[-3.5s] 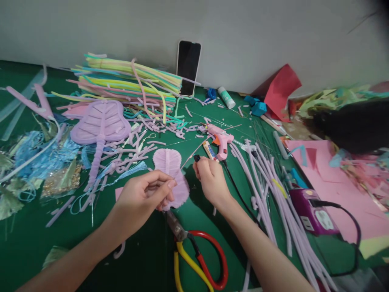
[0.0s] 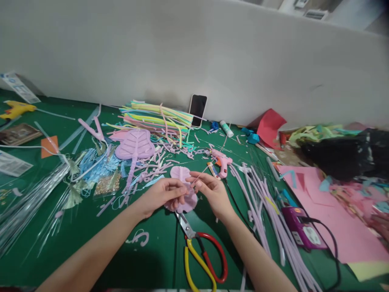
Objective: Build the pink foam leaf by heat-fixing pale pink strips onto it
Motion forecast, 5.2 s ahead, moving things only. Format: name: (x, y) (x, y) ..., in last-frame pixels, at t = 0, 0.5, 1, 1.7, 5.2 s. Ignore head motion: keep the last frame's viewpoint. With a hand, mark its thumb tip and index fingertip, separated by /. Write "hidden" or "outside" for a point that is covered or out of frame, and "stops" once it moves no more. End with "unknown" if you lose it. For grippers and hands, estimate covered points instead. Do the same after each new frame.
thin pale pink wire strip: (190, 186) (197, 184) (202, 206) (211, 206) (172, 221)
left hand: (189, 188)/(185, 195) (190, 193)/(186, 200) (157, 162)/(155, 173) (162, 184)/(162, 187) (171, 177)/(171, 184)
right hand: (195, 181)/(190, 174) (202, 176)/(201, 178) (209, 209)/(209, 218) (212, 209)/(219, 226) (174, 232)/(175, 244)

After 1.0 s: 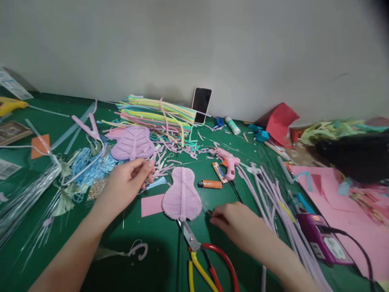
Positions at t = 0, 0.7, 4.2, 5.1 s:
thin pale pink wire strip: (208, 213) (218, 214) (174, 235) (177, 203)
left hand: (156, 165)/(154, 177) (162, 189)/(163, 191) (172, 183)/(172, 190) (184, 199)/(180, 206)
right hand: (216, 217)/(216, 228) (219, 219)/(227, 239) (176, 248)/(177, 260) (192, 183)/(191, 187)

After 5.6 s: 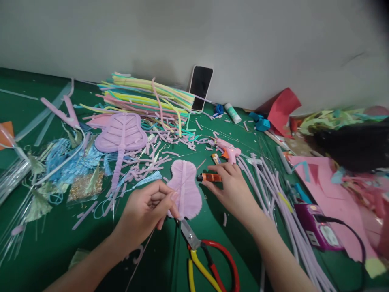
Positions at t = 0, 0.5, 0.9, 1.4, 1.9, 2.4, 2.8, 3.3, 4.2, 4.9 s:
orange lighter: (210, 177) (215, 167) (208, 178) (202, 176) (204, 179) (202, 175) (201, 174) (198, 176) (205, 169) (201, 173)
left hand: (175, 195)/(173, 205) (174, 195)/(173, 203) (175, 194)/(173, 202) (175, 189)/(172, 200) (177, 188)/(173, 199) (180, 190)/(176, 200) stops
right hand: (204, 181)/(207, 170) (221, 168)/(210, 173) (209, 167)/(210, 192) (206, 166)/(200, 177) (206, 168)/(206, 192) (203, 172)/(212, 188) (203, 173)/(209, 188) (200, 174)/(207, 190) (208, 168)/(214, 185) (205, 169)/(203, 180)

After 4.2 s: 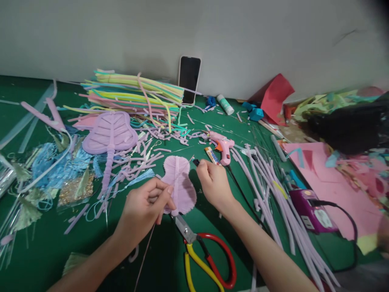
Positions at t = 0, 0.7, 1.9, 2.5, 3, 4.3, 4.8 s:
purple veined leaf with stem: (111, 135) (111, 135) (111, 135) (111, 135) (99, 125) (135, 135) (115, 142)
thin pale pink wire strip: (163, 197) (163, 197) (171, 186) (212, 146) (216, 152) (188, 169) (217, 187)
right hand: (199, 163)/(205, 178) (195, 164)/(195, 175) (173, 180)/(170, 186) (228, 132)/(227, 138) (232, 152)/(228, 158) (205, 159)/(206, 168) (233, 197)/(237, 200)

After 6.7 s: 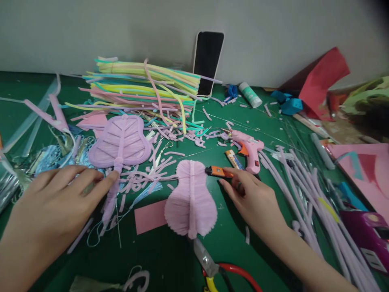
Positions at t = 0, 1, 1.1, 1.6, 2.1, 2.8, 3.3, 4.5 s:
orange lighter: (220, 172) (227, 165) stops
pale pink leaf: (191, 200) (191, 200) (191, 200) (194, 201) (185, 208) (182, 212) (180, 218) (175, 219)
thin pale pink wire strip: (224, 186) (214, 187) (213, 187) (237, 180) (207, 200) (204, 195) (200, 204) (204, 199)
left hand: (93, 196)/(116, 177) (167, 165)/(167, 162) (173, 163)/(173, 163) (192, 173)/(191, 162) (178, 180)/(174, 171) (173, 177)/(171, 176) (170, 185)/(166, 180) (169, 183)/(167, 179)
right hand: (225, 180)/(225, 171) (222, 194)/(213, 187) (222, 196)/(211, 186) (239, 183)/(229, 165) (210, 211)/(193, 197) (225, 199)/(201, 190) (208, 207)/(196, 202) (209, 218)/(192, 188)

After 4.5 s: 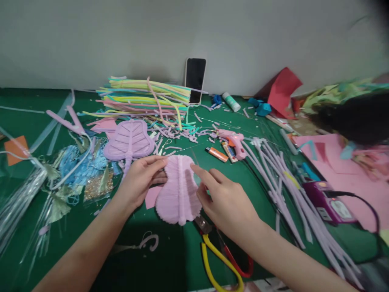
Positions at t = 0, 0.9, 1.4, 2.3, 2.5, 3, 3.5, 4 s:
pale pink leaf: (180, 191) (180, 188) (179, 190) (174, 195) (174, 195) (175, 194) (173, 192) (171, 190)
thin pale pink wire strip: (201, 173) (224, 178) (223, 180) (211, 181) (218, 184) (220, 184) (234, 188) (242, 189)
pale pink pipe cleaner: (156, 100) (156, 100) (156, 100) (156, 100) (159, 92) (342, 123) (160, 239) (176, 230)
left hand: (175, 161)/(173, 161) (172, 160)/(168, 160) (177, 164)/(171, 163) (168, 163)/(164, 166) (169, 164)/(165, 168) (166, 159)/(165, 167) (164, 160)/(163, 164) (165, 159)/(164, 162)
right hand: (205, 186)/(192, 167) (267, 152)/(264, 155) (251, 136)/(250, 134) (167, 112)/(168, 113) (179, 75)/(182, 82) outside (168, 162)/(169, 161) (169, 160)/(171, 151)

